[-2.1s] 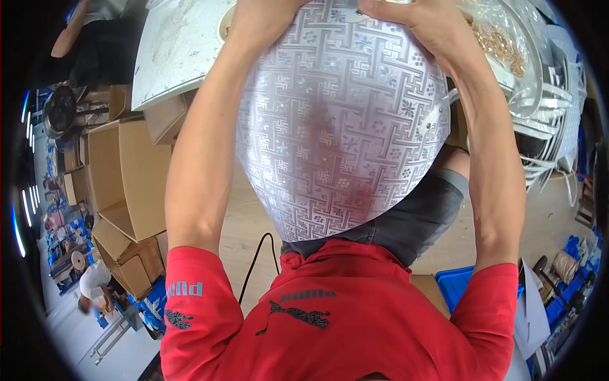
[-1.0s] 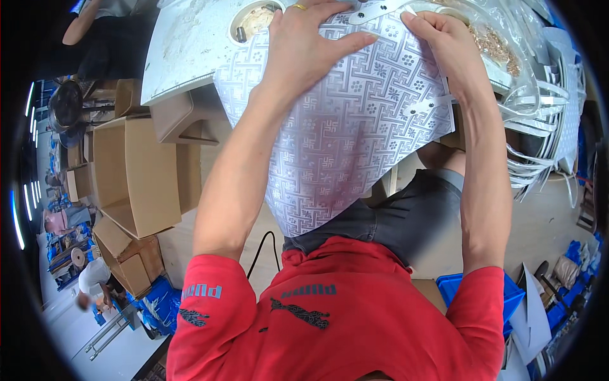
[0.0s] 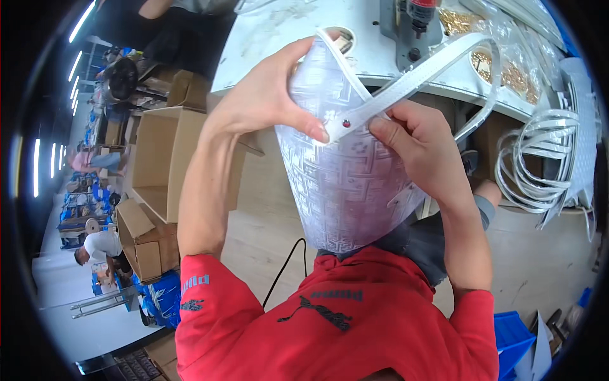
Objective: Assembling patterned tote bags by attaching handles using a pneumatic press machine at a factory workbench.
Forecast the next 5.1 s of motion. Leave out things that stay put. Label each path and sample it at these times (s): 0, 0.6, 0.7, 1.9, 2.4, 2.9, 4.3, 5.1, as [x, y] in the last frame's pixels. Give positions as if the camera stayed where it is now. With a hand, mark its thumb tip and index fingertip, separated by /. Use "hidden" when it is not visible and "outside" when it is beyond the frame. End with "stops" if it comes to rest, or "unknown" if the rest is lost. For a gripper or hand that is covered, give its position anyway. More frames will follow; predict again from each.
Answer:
silver patterned tote bag panel with white handles: [347, 167] [270, 174] [243, 170] [130, 255] [329, 155] [381, 126] [385, 124] [294, 125]
left hand: [334, 133]/[339, 48] [210, 172]/[195, 108] [149, 186]/[125, 130] [93, 293]/[79, 232] [319, 111]/[314, 103] [412, 50]/[403, 46] [402, 44]/[391, 43] [220, 149]/[220, 87]
right hand: [374, 119]/[370, 117] [420, 132]/[417, 106] [423, 140]/[419, 116] [153, 251]/[123, 237] [364, 134]/[351, 123] [444, 76]/[437, 71] [445, 77]/[441, 75] [326, 108]/[329, 56]

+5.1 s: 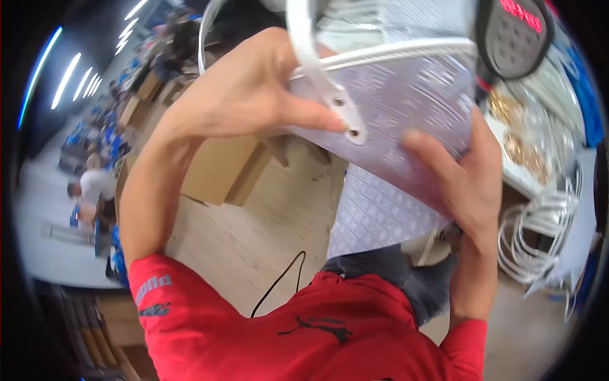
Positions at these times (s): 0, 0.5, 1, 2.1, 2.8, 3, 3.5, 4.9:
silver patterned tote bag panel with white handles: [395, 143] [145, 218] [385, 234] [459, 194] [467, 181] [466, 184] [464, 182] [477, 252]
left hand: [342, 134]/[352, 89] [49, 141]/[48, 98] [257, 165]/[281, 100] [447, 121]/[444, 107] [467, 115]/[466, 110] [469, 119]/[465, 117] [466, 111]/[465, 107] [437, 208]/[446, 169]

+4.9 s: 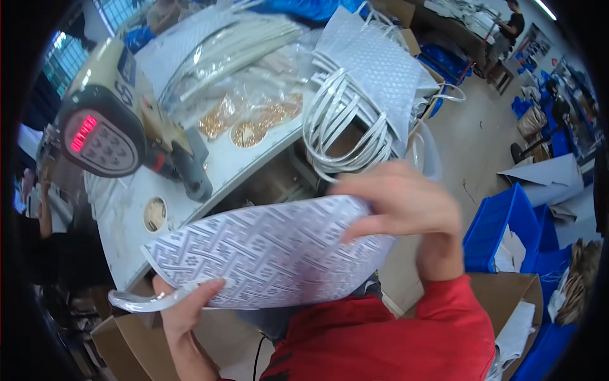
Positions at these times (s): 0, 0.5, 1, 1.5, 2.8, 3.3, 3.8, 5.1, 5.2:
silver patterned tote bag panel with white handles: [281, 252] [449, 218] [392, 35] [357, 54] [335, 55] stops
silver patterned tote bag panel with white handles: [171, 52] [171, 52] [171, 52] [171, 52] hidden hidden outside [221, 244] [221, 245]
left hand: [216, 281]/[196, 249] [421, 226]/[416, 202] [344, 53]/[331, 52] [225, 220]/[229, 212] [111, 245]/[99, 244] unknown
right hand: [346, 246]/[344, 204] [514, 177]/[517, 166] [371, 60]/[378, 52] [342, 32]/[344, 36] unknown

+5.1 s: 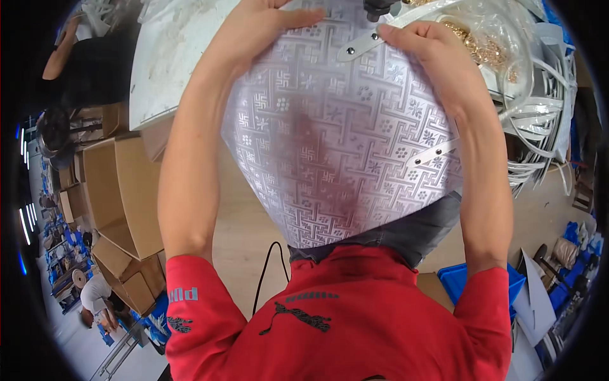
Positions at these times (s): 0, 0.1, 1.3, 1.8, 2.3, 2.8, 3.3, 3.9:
silver patterned tote bag panel with white handles: [338, 133] [336, 135] [327, 133] [331, 137] [348, 151] [312, 136] [311, 137] [323, 144]
left hand: [320, 19]/[307, 28] [321, 19]/[311, 25] [316, 18]/[302, 28] [324, 26]/[310, 35] [298, 105]/[289, 101] [285, 3]/[263, 15] [282, 8]/[261, 13] [365, 58]/[343, 12]
right hand: [382, 35]/[390, 54] [383, 30]/[390, 50] [395, 55]/[395, 74] [393, 71]/[384, 77] [411, 122]/[404, 106] [385, 26]/[383, 22] [377, 29]/[375, 8] [399, 42]/[390, 46]

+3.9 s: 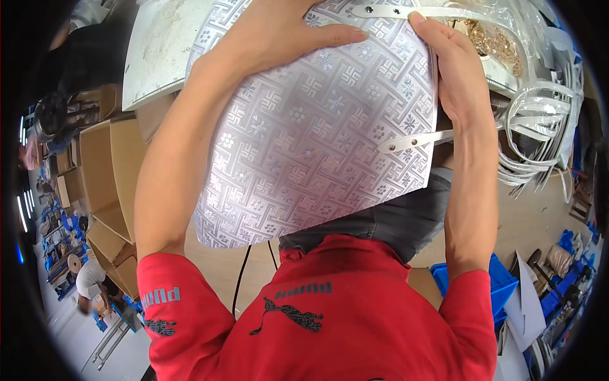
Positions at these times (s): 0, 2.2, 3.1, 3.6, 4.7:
silver patterned tote bag panel with white handles: [319, 129] outside [333, 179] [346, 107] [340, 102]
left hand: [364, 36]/outside outside/[100, 306] [297, 139]/[305, 124] [353, 23]/[336, 19] [348, 0]/[347, 8]

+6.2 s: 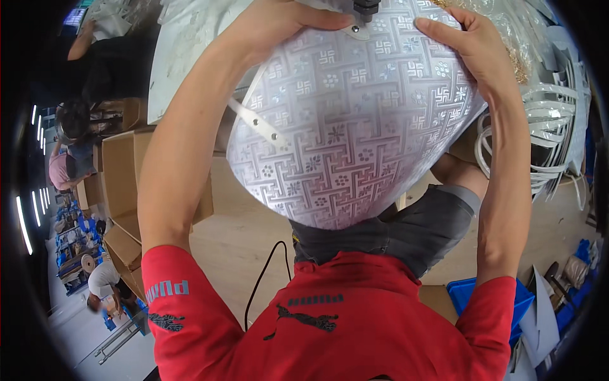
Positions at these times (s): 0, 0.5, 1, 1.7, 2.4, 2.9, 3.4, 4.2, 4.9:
silver patterned tote bag panel with white handles: [352, 114] [353, 110] [351, 102] [343, 100] [322, 152] [271, 194] [298, 245] [351, 154] [339, 132]
left hand: [357, 20]/outside [367, 26]/[371, 13] [332, 30]/[341, 29] [335, 31]/[343, 28] [297, 147]/[297, 99] [111, 292]/[75, 260] [126, 244]/[123, 233] [312, 55]/[303, 56] [309, 31]/[291, 34]
right hand: [421, 24]/[422, 25] [434, 33]/[437, 31] [429, 37]/[433, 33] [428, 43]/[432, 39] [382, 108]/[390, 96] [490, 157]/[473, 156] [455, 188]/[442, 163] [383, 85]/[382, 99] [379, 26]/[397, 45]

